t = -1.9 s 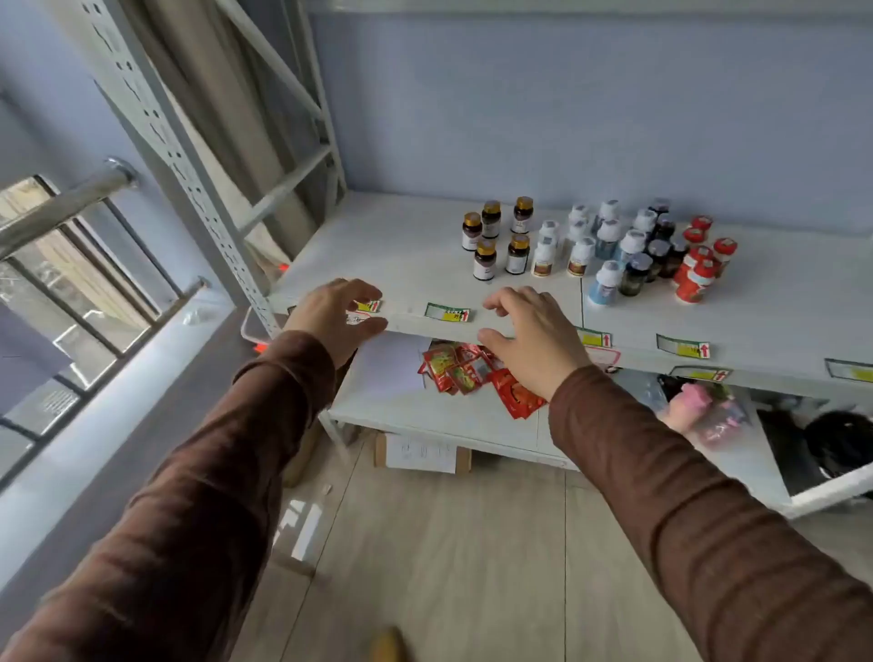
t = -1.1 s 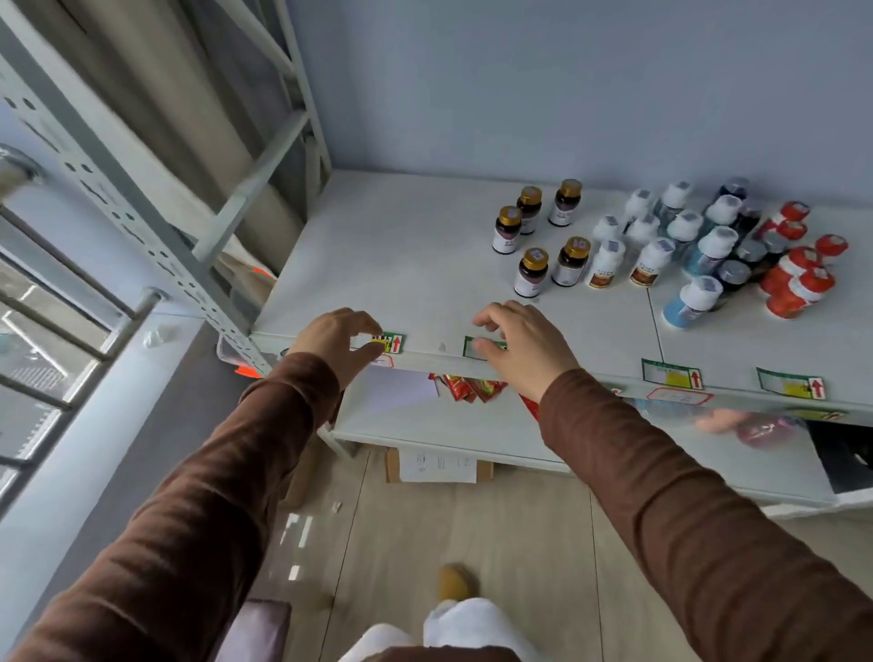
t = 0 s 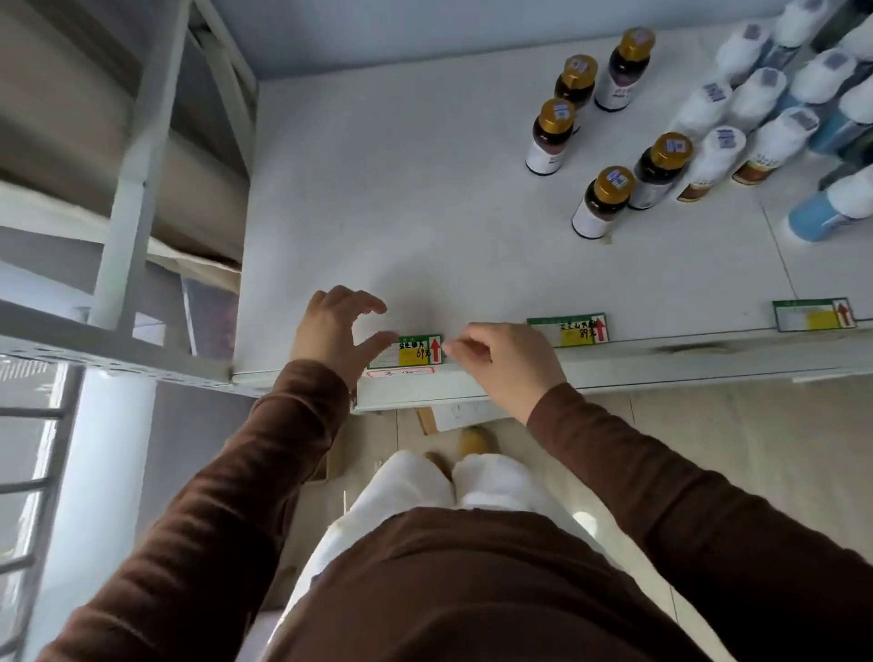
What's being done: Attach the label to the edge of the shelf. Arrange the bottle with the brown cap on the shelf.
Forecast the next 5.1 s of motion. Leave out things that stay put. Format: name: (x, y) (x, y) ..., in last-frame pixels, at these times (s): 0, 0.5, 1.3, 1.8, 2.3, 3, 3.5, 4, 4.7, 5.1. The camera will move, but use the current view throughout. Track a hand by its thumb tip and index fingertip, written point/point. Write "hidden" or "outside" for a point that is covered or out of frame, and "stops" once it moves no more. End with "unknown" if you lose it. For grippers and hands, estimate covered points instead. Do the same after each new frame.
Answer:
dark bottle with brown cap: (550, 137) (550, 137) (550, 137) (550, 137) (550, 137) (533, 120) (403, 168) (348, 235) (385, 283) (384, 276)
left hand: (392, 334)/(383, 315) (384, 352)/(369, 335) (384, 356)/(371, 337) (437, 268)/(434, 235) (535, 175)/(519, 136) (535, 159)/(526, 135) (392, 201)/(412, 191) (343, 276)/(341, 240) (343, 295)/(335, 255) (354, 231)/(353, 199)
right hand: (446, 338)/(466, 358) (431, 344)/(427, 397) (431, 350)/(431, 401) (513, 268)/(519, 277) (587, 121)/(583, 88) (539, 96)/(541, 76) (376, 106)/(405, 117) (330, 231)/(340, 196) (373, 293)/(380, 249) (437, 237)/(444, 207)

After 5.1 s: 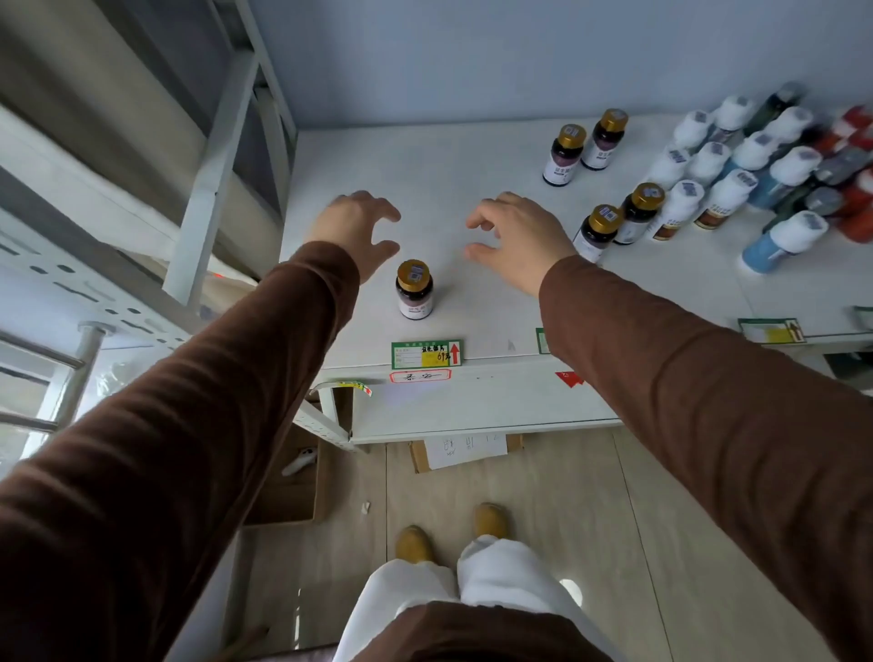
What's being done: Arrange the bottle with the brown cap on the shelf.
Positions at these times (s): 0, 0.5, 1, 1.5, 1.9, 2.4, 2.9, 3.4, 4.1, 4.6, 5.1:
dark bottle with brown cap: (596, 232) (596, 232) (596, 231) (636, 185) (646, 178) (567, 187) (442, 223) (408, 239) stops
left hand: (395, 242)/(393, 217) (559, 244)/(549, 215) (606, 263)/(574, 241) (634, 211)/(626, 200) (642, 205)/(644, 197) (550, 230)/(546, 196) (392, 237)/(388, 211) (375, 246)/(371, 227) (430, 166)/(427, 148) (560, 174)/(539, 148) (572, 178)/(552, 168)
right hand: (468, 246)/(472, 225) (620, 204)/(611, 186) (607, 231)/(595, 206) (639, 150)/(626, 148) (653, 127)/(637, 144) (584, 173)/(573, 152) (439, 219)/(436, 196) (402, 239)/(404, 213) (499, 172)/(507, 154) (604, 126)/(596, 104) (569, 150)/(561, 129)

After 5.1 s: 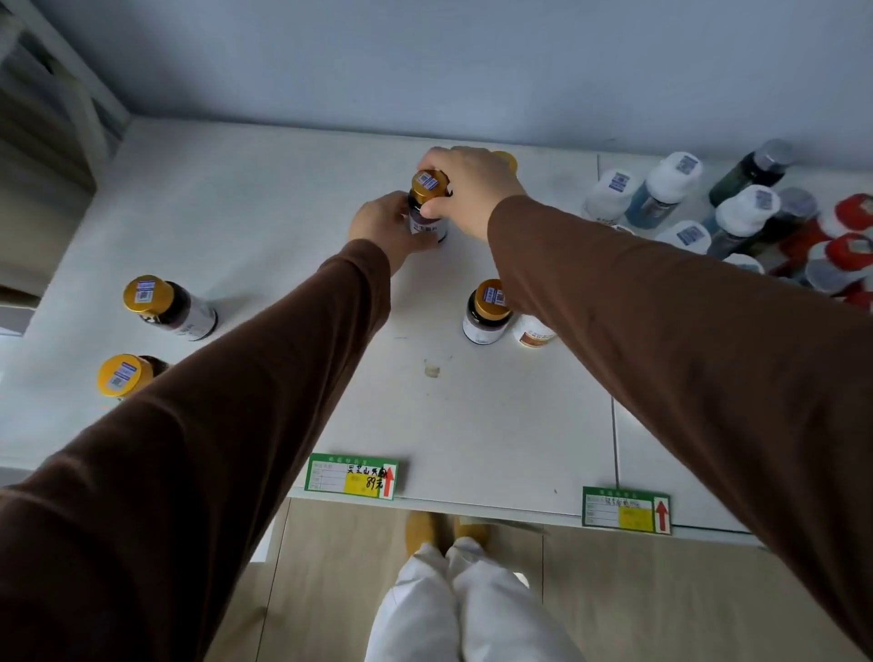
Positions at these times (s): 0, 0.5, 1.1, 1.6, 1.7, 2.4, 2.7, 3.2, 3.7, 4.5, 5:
dark bottle with brown cap: (428, 205) (451, 200) (409, 200) (243, 207) (223, 219) (195, 243) stops
dark bottle with brown cap: (505, 162) (505, 162) (505, 162) (505, 162) (505, 162) (505, 162) (505, 162) (505, 162) (496, 189) (528, 146) (496, 147)
left hand: (440, 237)/(422, 217) (429, 224)/(449, 224) (416, 253)/(392, 212) (181, 208)/(189, 175) (168, 216)/(174, 184) (165, 243)/(171, 221) (156, 209)/(163, 189) (365, 189)/(367, 164) (486, 226)/(466, 190) (527, 197)/(515, 184) (505, 214)/(475, 175)
right hand: (423, 206)/(424, 171) (442, 141)/(456, 157) (401, 177)/(403, 136) (217, 204)/(232, 160) (195, 217)/(213, 176) (171, 245)/(188, 208) (169, 235)/(191, 190) (433, 184)/(437, 159) (504, 190)/(490, 148) (537, 92)/(520, 80) (505, 118)/(486, 72)

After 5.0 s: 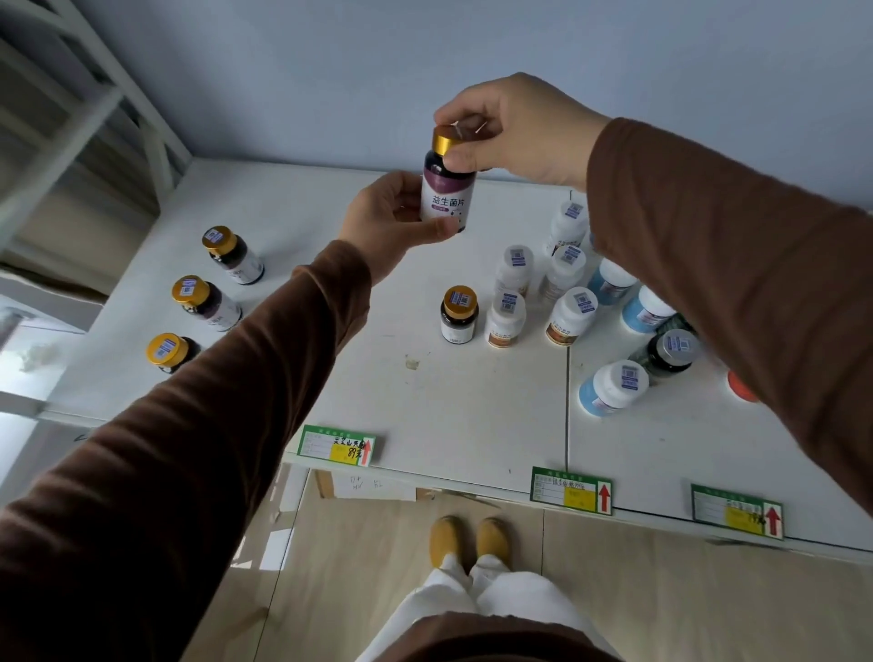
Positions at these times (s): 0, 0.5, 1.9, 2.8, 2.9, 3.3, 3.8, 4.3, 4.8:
dark bottle with brown cap: (447, 182) (295, 188) (252, 213) stops
dark bottle with brown cap: (458, 314) (458, 314) (458, 314) (458, 314) (457, 314) (464, 290) (462, 267) (449, 263) (352, 205)
left hand: (456, 230)/(437, 202) (250, 194)/(258, 171) (232, 180)/(240, 167) (429, 314)/(432, 288) (440, 336)/(439, 305) (473, 318)/(465, 299) (463, 306)/(463, 281) (469, 306)/(444, 278) (308, 233)/(312, 204)
right hand: (447, 161)/(438, 129) (279, 183)/(282, 150) (273, 200)/(281, 176) (452, 314)/(447, 283) (458, 324)/(447, 289) (458, 266)/(462, 255) (480, 238)/(457, 225) (456, 251)/(436, 220) (345, 196)/(335, 170)

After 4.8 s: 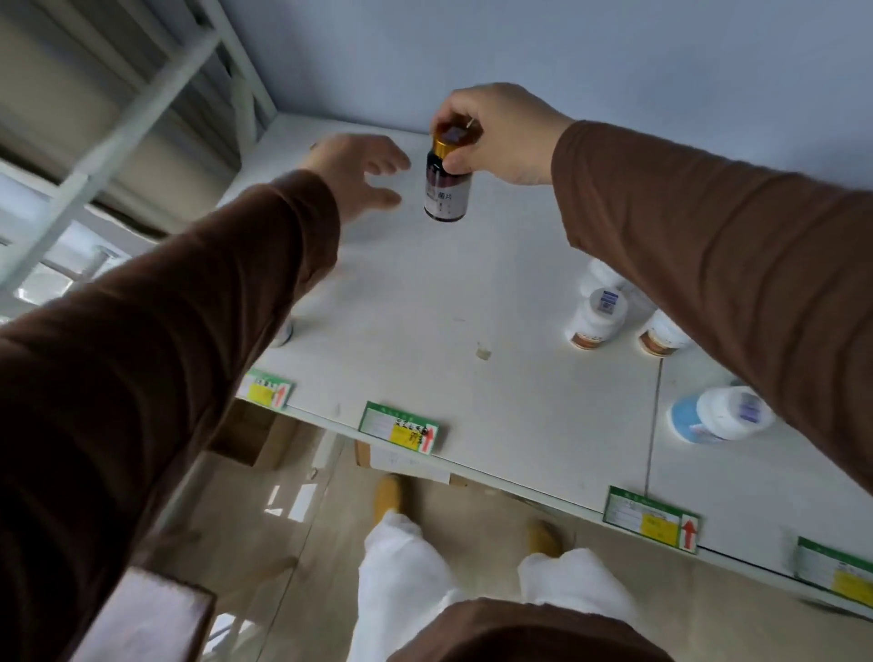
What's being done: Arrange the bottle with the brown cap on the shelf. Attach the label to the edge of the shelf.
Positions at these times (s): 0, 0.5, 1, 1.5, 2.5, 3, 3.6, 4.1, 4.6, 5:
dark bottle with brown cap: (447, 175) (361, 128) (355, 137) stops
left hand: (396, 201)/(403, 169) (309, 132)/(316, 116) (321, 144)/(327, 131) (307, 125)/(325, 126) (506, 304)/(505, 300) (401, 457)/(400, 441) (371, 432)/(363, 415) (372, 429)/(364, 401) (374, 429)/(366, 403) (392, 430)/(381, 391)
right hand: (445, 163)/(436, 133) (353, 116)/(351, 88) (349, 126)/(344, 103) (352, 126)/(344, 88) (599, 287)/(584, 268) (443, 497)/(459, 524) (421, 446)/(390, 497) (425, 448)/(396, 494) (423, 447)/(396, 491) (442, 475)/(432, 519)

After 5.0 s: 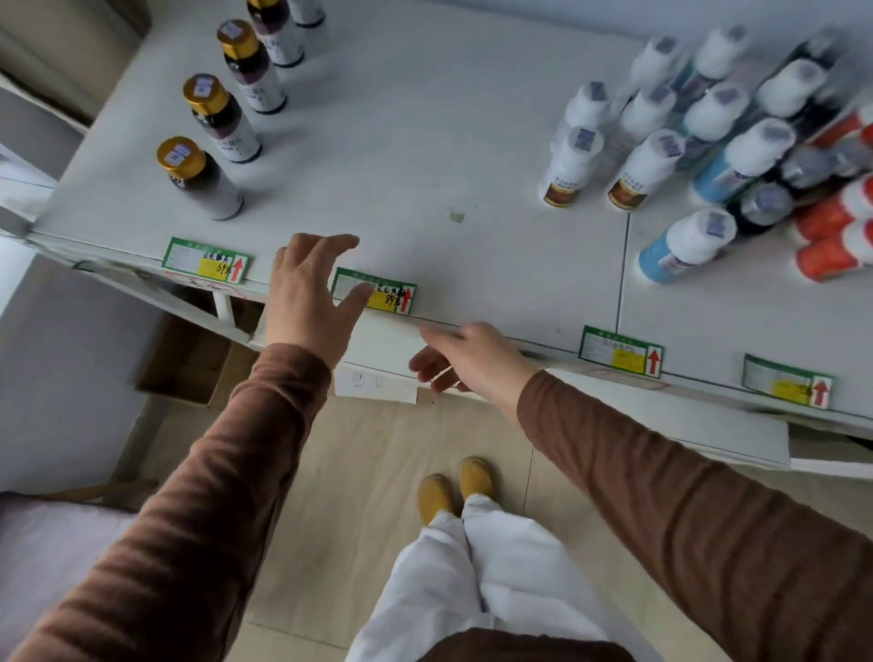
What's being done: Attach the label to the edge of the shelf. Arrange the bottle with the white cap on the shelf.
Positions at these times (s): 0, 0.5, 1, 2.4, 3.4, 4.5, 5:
white bottle with white cap and brown label: (570, 168) (570, 168) (569, 159) (390, 200) (381, 215) (381, 215) hidden
white bottle with white cap and brown label: (582, 109) (582, 109) (582, 109) (582, 109) hidden (596, 90) (628, 63)
left hand: (368, 285)/(354, 244) (537, 212)/(521, 162) (576, 202)/(558, 167) (356, 213)/(369, 182) (461, 116)/(467, 86) (599, 142)/(579, 118) (625, 78)/(639, 87)
right hand: (425, 322)/(416, 370) (625, 154)/(618, 130) (578, 158)/(559, 129) (385, 203)/(376, 167) (507, 120)/(510, 87) (618, 75)/(601, 53) outside/(637, 14)

